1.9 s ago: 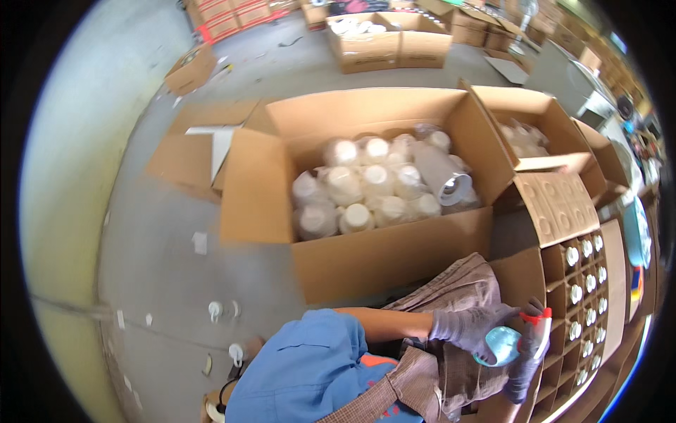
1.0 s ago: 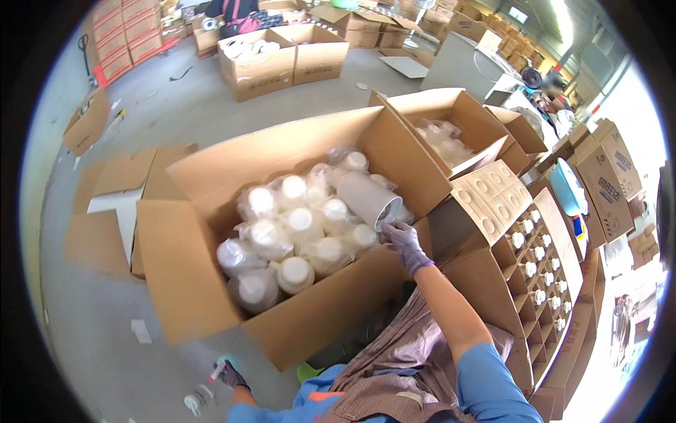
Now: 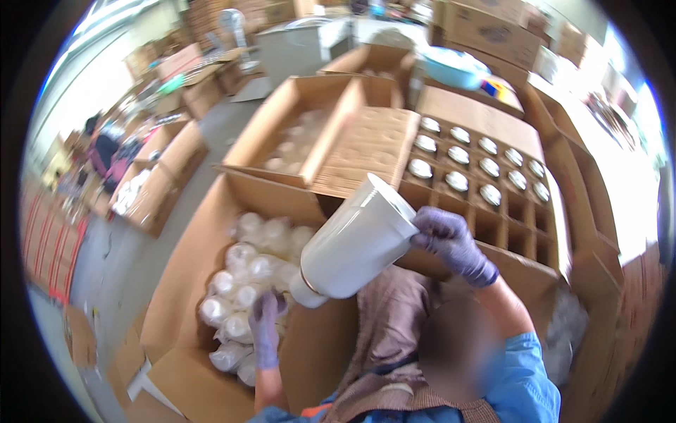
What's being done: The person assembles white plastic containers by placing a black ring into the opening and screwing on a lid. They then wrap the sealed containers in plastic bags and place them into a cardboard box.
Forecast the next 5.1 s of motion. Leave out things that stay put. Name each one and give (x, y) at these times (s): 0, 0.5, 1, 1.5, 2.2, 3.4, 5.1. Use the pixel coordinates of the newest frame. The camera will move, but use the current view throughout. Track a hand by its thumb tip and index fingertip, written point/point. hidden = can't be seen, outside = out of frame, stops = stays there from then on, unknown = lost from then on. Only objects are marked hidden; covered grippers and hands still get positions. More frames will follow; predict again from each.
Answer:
grey-white thermos jug: (354, 243) (466, 328) (454, 325) (436, 315) (417, 310) (517, 326) (497, 322)
white threaded lid with black center: hidden hidden hidden hidden hidden (556, 344) (496, 221)
left hand: (269, 297)/(274, 292) (446, 294)/(455, 289) (424, 278)/(425, 280) (441, 281)/(435, 271) (411, 265)/(417, 264) outside (505, 259)/(479, 196)
right hand: (412, 243)/(410, 233) (470, 355)/(470, 348) (480, 324)/(489, 304) outside outside (571, 349)/(577, 341) (508, 226)/(508, 219)

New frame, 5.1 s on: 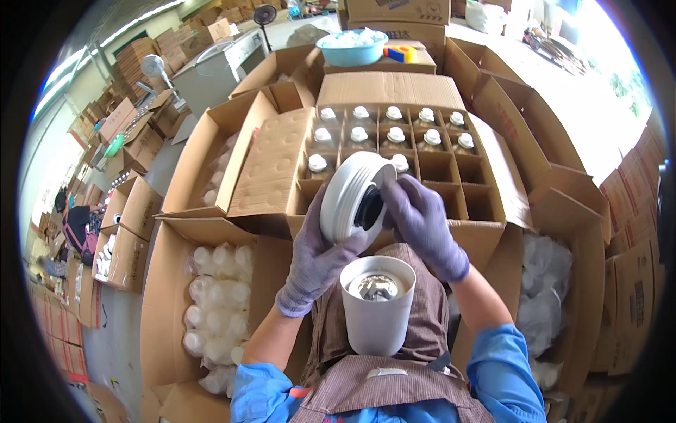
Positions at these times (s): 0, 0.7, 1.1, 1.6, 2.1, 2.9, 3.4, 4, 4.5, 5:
white threaded lid with black center: (356, 199) (376, 196) (387, 207) (386, 211) (376, 242) (376, 264) (366, 265) (379, 259) (378, 256) (373, 257)
left hand: (360, 241)/(329, 179) (383, 247)/(366, 197) (402, 261)/(383, 198) (396, 277)/(359, 196) (365, 280)/(365, 233) (359, 297)/(370, 264) (341, 248)/(365, 250) (358, 264)/(369, 244) (353, 262)/(363, 238) (344, 243)/(350, 229)
right hand: (377, 199)/(387, 188) (384, 206)/(367, 184) (380, 218)/(375, 187) (385, 217)/(384, 202) (433, 226)/(427, 222) (404, 290)/(391, 262) (368, 310)/(367, 273) (402, 259)/(394, 237) (410, 252)/(397, 234) (390, 274)/(383, 244)

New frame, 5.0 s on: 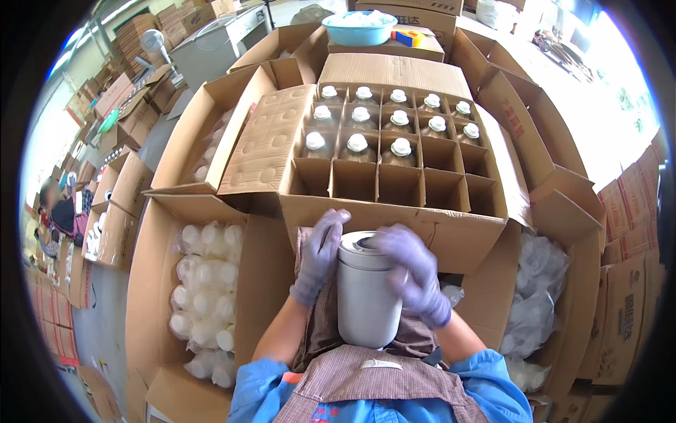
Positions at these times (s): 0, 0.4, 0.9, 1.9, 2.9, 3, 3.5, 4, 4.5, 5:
grey-white thermos jug: (369, 295) (377, 292) (365, 291) (373, 281) (379, 332) (378, 341) (401, 333) (393, 334) (388, 341) (413, 322)
white threaded lid with black center: (369, 246) (380, 246) (371, 252) (378, 253) (407, 331) (408, 343) (437, 321) (442, 309) (429, 325) (459, 289)
left hand: (339, 229)/(345, 215) (362, 249)/(370, 224) (344, 226)/(349, 220) (357, 244)/(364, 219) (383, 298)/(388, 300) (387, 303)/(390, 306) (391, 298)/(381, 305) (388, 316)/(396, 293) (387, 317)/(399, 302) (409, 320)/(405, 294)
right hand: (387, 266)/(381, 234) (410, 228)/(401, 218) (346, 334)/(333, 283) (410, 252)/(396, 231) (426, 348)/(399, 332) (427, 358)/(400, 347) (438, 323)/(446, 308) (457, 319)/(440, 312) (444, 340)/(434, 331) (459, 296)/(462, 298)

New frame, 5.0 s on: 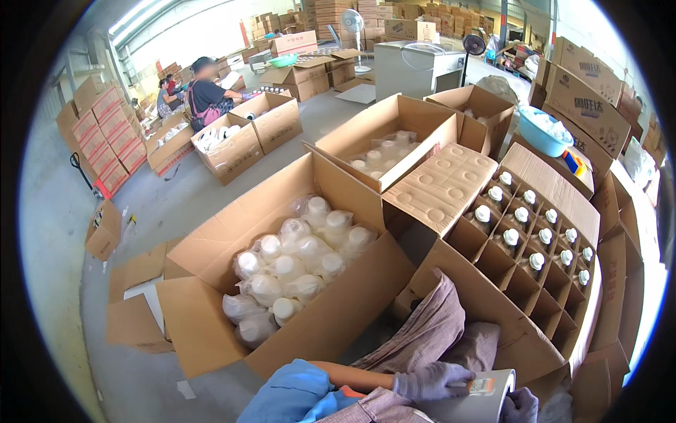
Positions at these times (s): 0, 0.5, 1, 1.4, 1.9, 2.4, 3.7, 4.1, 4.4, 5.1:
grey-white thermos jug: (470, 399) (459, 390) (454, 398) (471, 414) (435, 415) (444, 368) stops
white threaded lid with black center: (510, 394) (503, 386) (496, 404) (506, 415) hidden hidden hidden hidden hidden hidden
clear plastic bag: hidden hidden hidden hidden hidden hidden (436, 220) (497, 249) (505, 243) (477, 333)
left hand: (464, 396)/(473, 375) (449, 394)/(466, 371) (447, 390)/(466, 375) (457, 409)/(479, 392) (416, 382)/(415, 362) (486, 319)/(496, 311) (420, 185)/(439, 186) (467, 294)/(472, 249) (479, 251)/(483, 246) (433, 349)/(439, 338)
right hand: (507, 400)/(506, 403) (503, 395)/(508, 390) (493, 416)/(497, 401) (499, 415)/(506, 412) outside (473, 421)/(470, 422) (416, 258)/(416, 245) (522, 228)/(512, 239) (483, 275)/(503, 240) (477, 364)/(477, 362)

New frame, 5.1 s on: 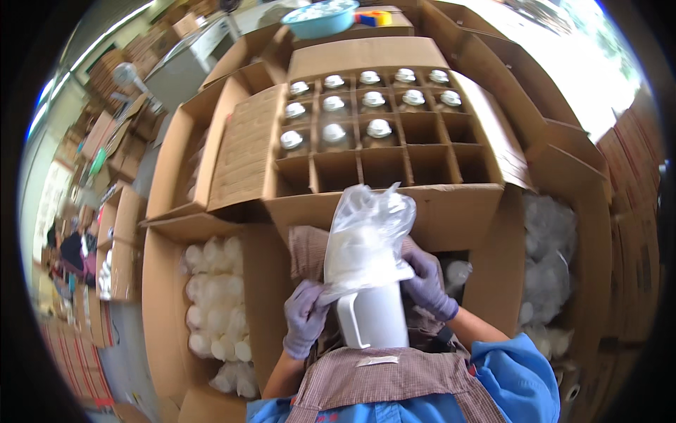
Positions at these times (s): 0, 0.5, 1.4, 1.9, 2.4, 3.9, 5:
grey-white thermos jug: (371, 301) (360, 288) (393, 296) (348, 312) (258, 356) (225, 380) (225, 380)
clear plastic bag: (367, 243) (358, 273) (396, 277) (347, 291) (259, 355) (225, 380) (225, 380)
cream thermos jug: (224, 348) (224, 348) (224, 348) (224, 348) (224, 348) (224, 348) (306, 247)
cream thermos cup cap: hidden hidden hidden hidden hidden (239, 357) (367, 286)
left hand: (332, 298)/(327, 285) (328, 327)/(319, 326) (372, 373)/(380, 364) (331, 325)/(334, 300) (233, 364)/(222, 342) (263, 364)/(261, 361) (321, 295)/(311, 281)
right hand: (394, 268)/(395, 265) (379, 325)/(377, 308) (430, 291)/(427, 288) (364, 326)/(350, 319) (324, 317)/(319, 313) (305, 294)/(293, 289) (366, 343)/(360, 266)

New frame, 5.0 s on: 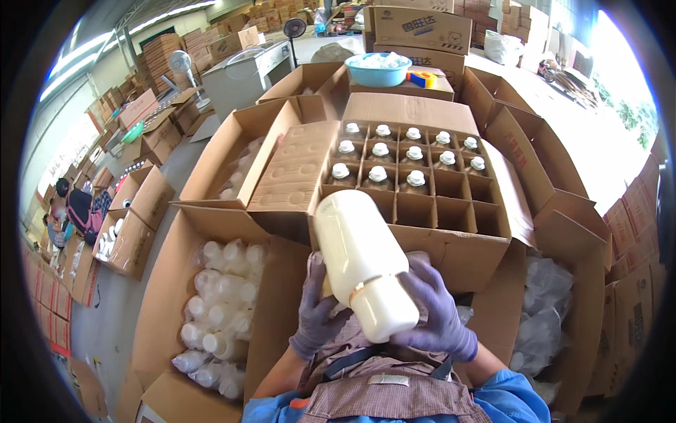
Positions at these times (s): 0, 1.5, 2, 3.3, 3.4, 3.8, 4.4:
cream thermos jug: (359, 254) (387, 301) (396, 303) (445, 335) (441, 329) (449, 318) (432, 320)
silver glass thermos liner: (415, 184) (406, 162) (396, 224) hidden hidden hidden hidden
cream thermos cup cap: (386, 310) hidden hidden (358, 369) (360, 367) (365, 360) (365, 360)
left hand: (350, 305)/(346, 289) (359, 209)/(387, 217) (387, 237)/(385, 221) (374, 378)/(370, 328) (398, 363)/(383, 308) (418, 321)/(390, 280) (367, 298)/(374, 294)
right hand: (393, 343)/(404, 274) (408, 175)/(403, 144) (397, 205)/(402, 162) (473, 345)/(475, 329) (470, 346)/(475, 328) (458, 350)/(461, 326) (464, 337)/(473, 296)

